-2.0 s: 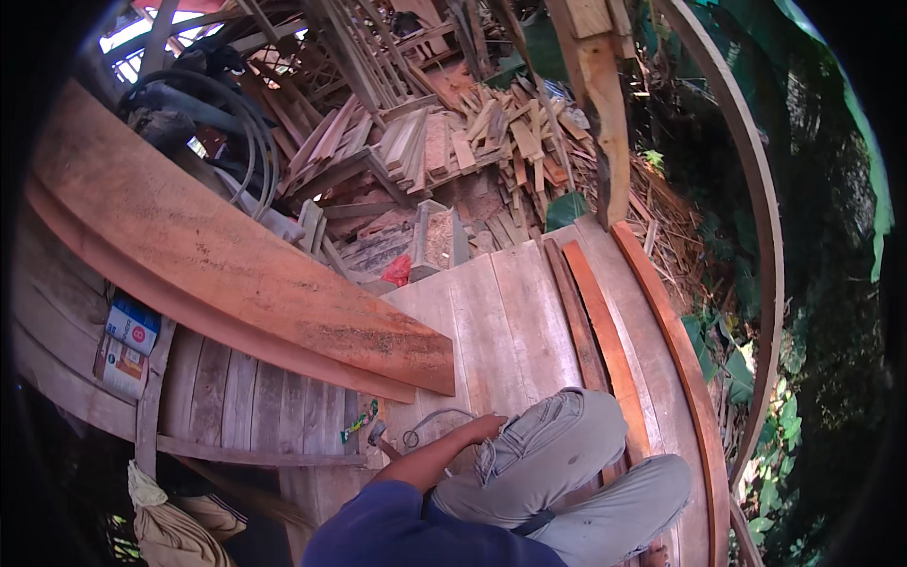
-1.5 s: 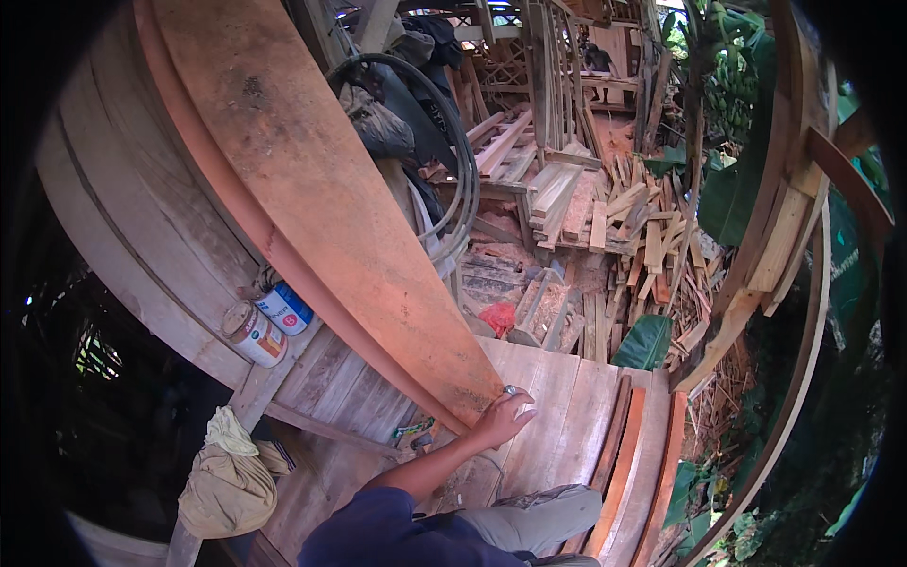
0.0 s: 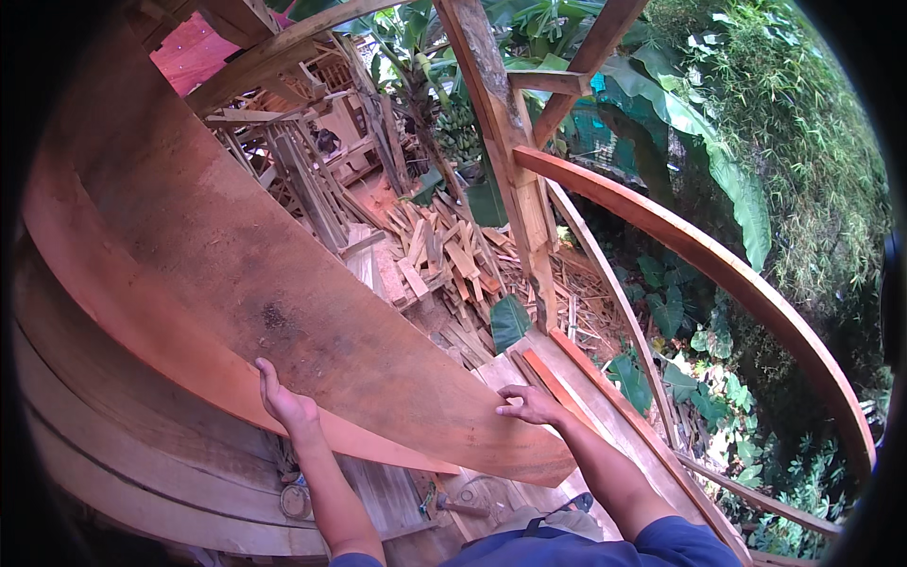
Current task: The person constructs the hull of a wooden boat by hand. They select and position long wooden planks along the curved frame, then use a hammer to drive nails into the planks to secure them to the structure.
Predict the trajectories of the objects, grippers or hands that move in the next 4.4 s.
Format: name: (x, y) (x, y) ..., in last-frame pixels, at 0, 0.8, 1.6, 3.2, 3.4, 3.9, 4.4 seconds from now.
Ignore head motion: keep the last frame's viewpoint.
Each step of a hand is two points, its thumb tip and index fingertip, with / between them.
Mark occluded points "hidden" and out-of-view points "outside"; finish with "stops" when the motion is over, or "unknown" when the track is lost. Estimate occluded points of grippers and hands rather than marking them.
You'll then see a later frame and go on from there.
wide reddish-brown wooden plank: (241, 269) (407, 229) (580, 213) (711, 214) (719, 226) (729, 183) (726, 71)
left hand: (259, 360)/(265, 348) (450, 408)/(463, 394) (632, 402)/(649, 396) (672, 111)/(690, 113) (683, 130)/(698, 133) (684, 147)/(695, 155) (679, 161)/(687, 172)
right hand: (502, 405)/(506, 386) (638, 500)/(643, 493) (721, 530)/(731, 518) (713, 354)/(713, 356) (712, 356)/(713, 356) (706, 352)/(708, 349) (696, 351)/(698, 347)

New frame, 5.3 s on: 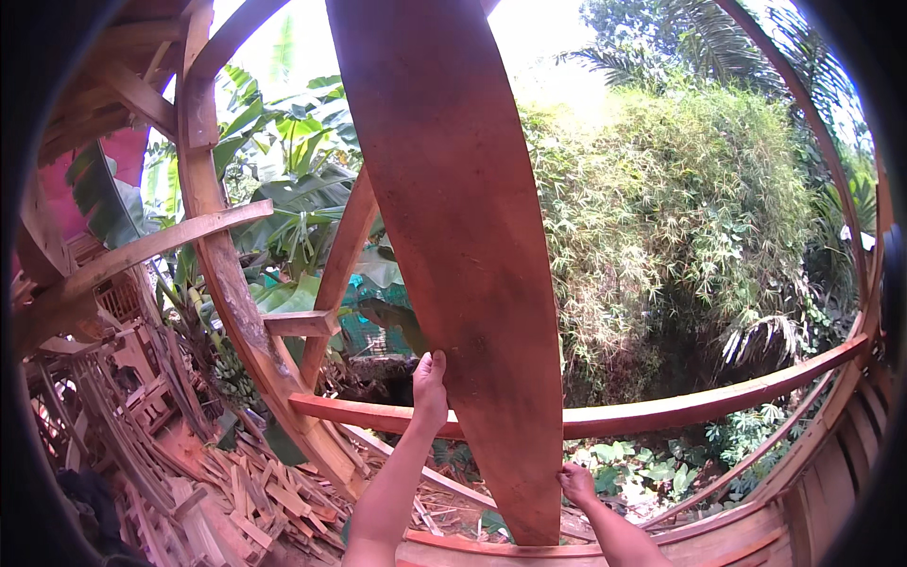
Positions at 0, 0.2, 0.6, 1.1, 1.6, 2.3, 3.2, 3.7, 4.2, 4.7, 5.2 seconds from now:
wide reddish-brown wooden plank: (468, 241) (450, 261) (472, 344) (497, 380) (497, 376) (464, 226) (359, 256) (325, 268) (352, 344) (329, 377) (303, 311)
left hand: (440, 351)/(452, 348) (429, 343)/(442, 341) (429, 339)/(439, 328) (437, 347)/(445, 338) (438, 370)/(447, 365) (448, 376)/(459, 377) (394, 388)/(408, 375) (392, 393)/(403, 388) (386, 398)/(402, 401) (468, 464)/(468, 466) (499, 462)/(500, 464)
right hand: (556, 474)/(557, 469) (555, 473)/(554, 471) (554, 469)/(554, 466) (552, 481)/(553, 477) (554, 488)/(556, 484) (554, 488)/(551, 482) (549, 492)/(539, 490) (539, 498)/(541, 492) (542, 501)/(540, 492) (534, 492)/(529, 479) (545, 493)/(541, 480)

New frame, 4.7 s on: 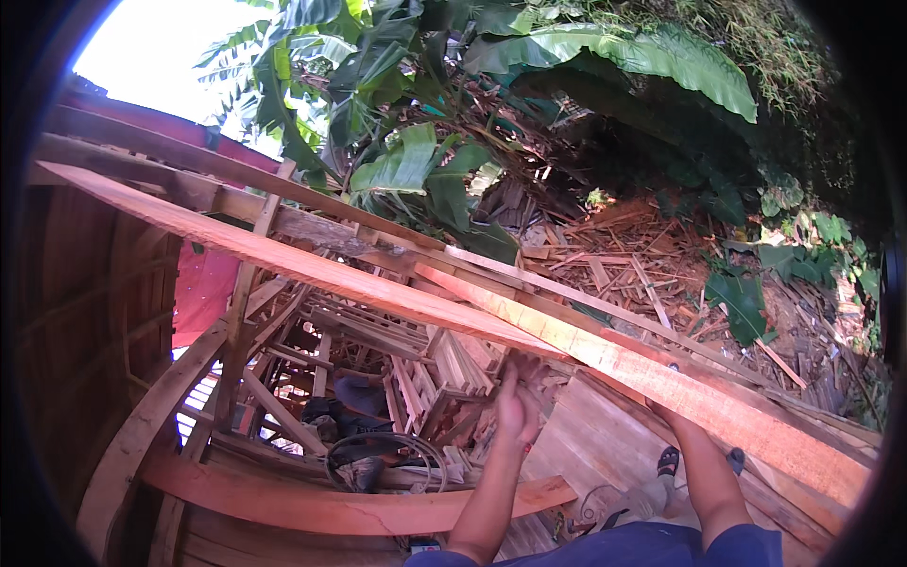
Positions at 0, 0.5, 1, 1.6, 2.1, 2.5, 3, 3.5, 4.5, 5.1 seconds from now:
wide reddish-brown wooden plank: (383, 293) (338, 256) (395, 232) (488, 184) (427, 137) (524, 146) (506, 170) (483, 210) (479, 275) (448, 424)
left hand: (508, 365)/(527, 355) (553, 360)/(575, 348) (562, 356)/(586, 346) (562, 405)/(570, 394) (591, 535)/(589, 533) (595, 533)/(597, 531) outside (575, 552)/(580, 551) (526, 466)/(540, 434) (557, 515)/(569, 496)
right hand: (637, 373)/(639, 353) (645, 383)/(647, 362) (656, 380)/(663, 376) (647, 367)/(652, 358) (655, 367)/(657, 359) (656, 353)/(661, 350) (639, 369)/(648, 362) (648, 410)/(655, 405) (698, 520)/(695, 515) (703, 536)/(709, 533)

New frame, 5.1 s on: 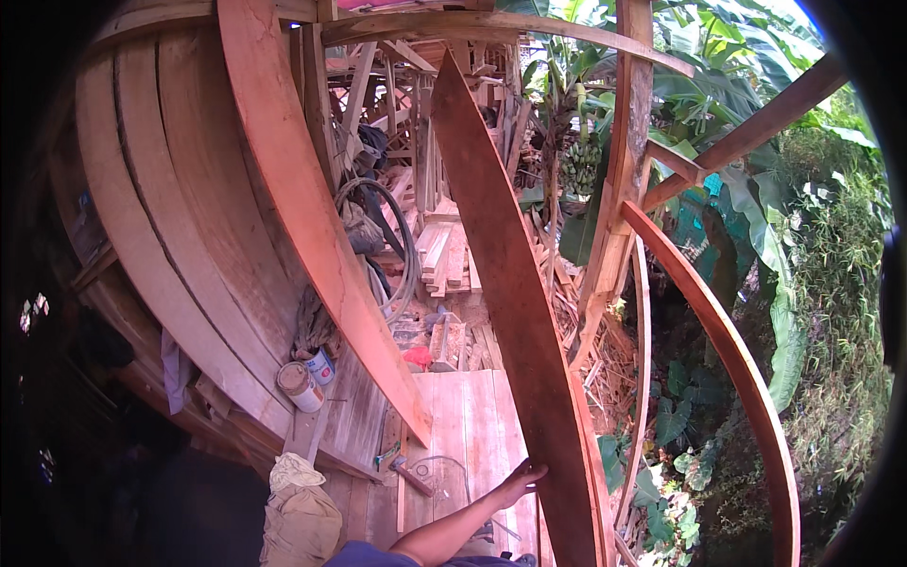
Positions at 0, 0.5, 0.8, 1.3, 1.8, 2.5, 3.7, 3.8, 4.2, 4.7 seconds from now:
wide reddish-brown wooden plank: (517, 298) (480, 273) (434, 236) (332, 214) (310, 221) (310, 236) (380, 358) (363, 347) (307, 241) (280, 206)
left hand: (546, 465)/(542, 456) (493, 399)/(492, 386) (418, 320)/(420, 306) (338, 272)/(338, 272) (325, 274)/(322, 276) (308, 273)/(297, 283) (328, 285)/(306, 284) (312, 280)/(291, 279) (306, 272)/(295, 283) (301, 279)/(295, 292)
right hand: outside (589, 509)/(594, 504) (535, 424)/(549, 422) (532, 494)/(538, 483) (558, 553)/(564, 553) (542, 550)/(547, 550) outside outside outside (544, 528)/(548, 526)

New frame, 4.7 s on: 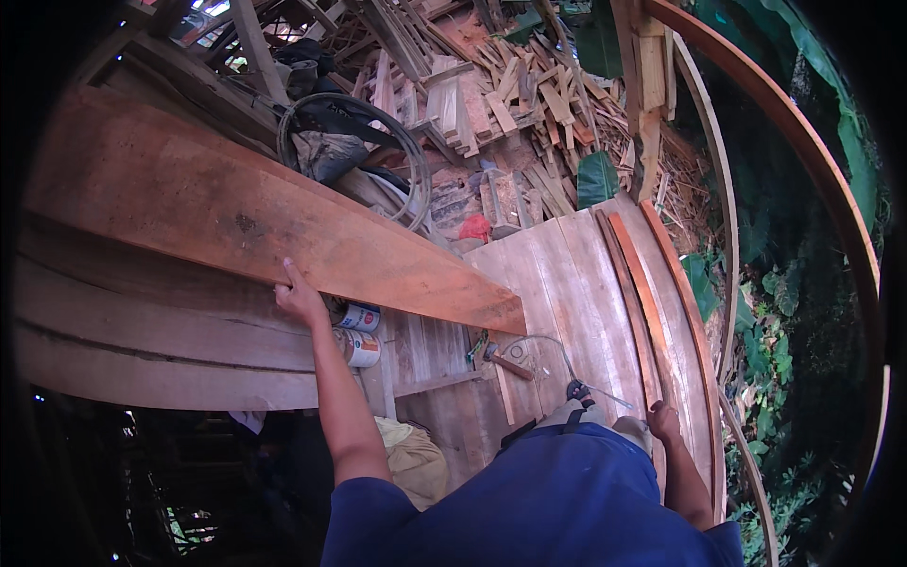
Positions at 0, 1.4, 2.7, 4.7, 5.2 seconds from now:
wide reddish-brown wooden plank: (220, 206) (251, 189) (219, 138) hidden hidden
left hand: (286, 258)/(292, 269) (290, 240)/(282, 263) (391, 211)/(386, 190) (648, 419)/(646, 413) (668, 444)/(667, 437)
right hand: (650, 413)/(655, 409) (484, 316)/(479, 301) (676, 388)/(680, 383) (625, 533)/(624, 532) (609, 537)/(607, 535)

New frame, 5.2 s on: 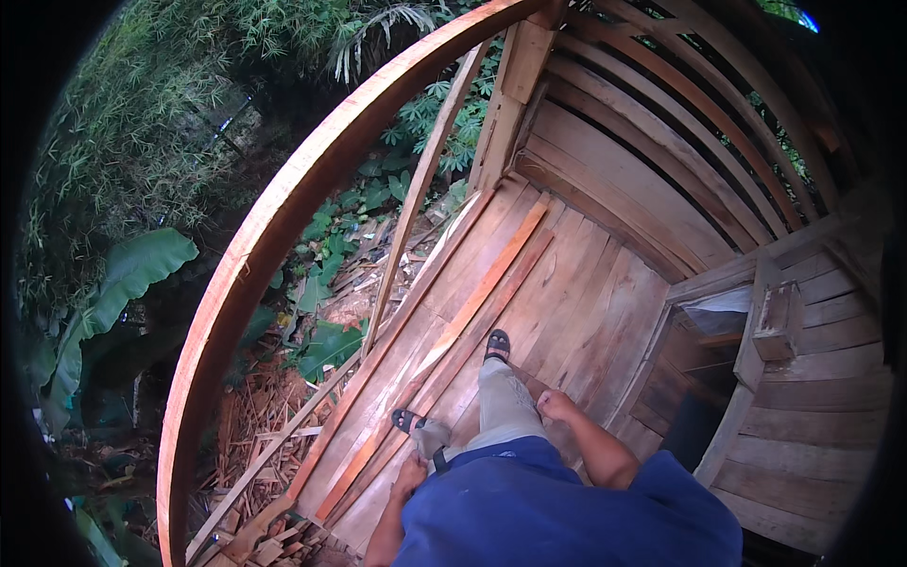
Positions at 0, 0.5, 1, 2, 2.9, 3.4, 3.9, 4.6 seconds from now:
long narrow wooden batten: (385, 340) (385, 340) (385, 340) (425, 316) (421, 321) (424, 322) (408, 342) (411, 343)
left hand: (425, 457)/(422, 457) (429, 425)/(430, 430) (386, 362)/(389, 367) (375, 366)/(378, 366) (386, 364)/(368, 358) (385, 366)/(370, 359) (374, 371)/(365, 366) (371, 370)/(367, 367)
right hand: (541, 401)/(541, 402) (548, 319)/(549, 320) (459, 268)/(461, 271) (449, 252)/(461, 243) (445, 258)/(438, 248) (448, 252)/(444, 250) (459, 245)/(448, 242) (458, 243)/(447, 239)

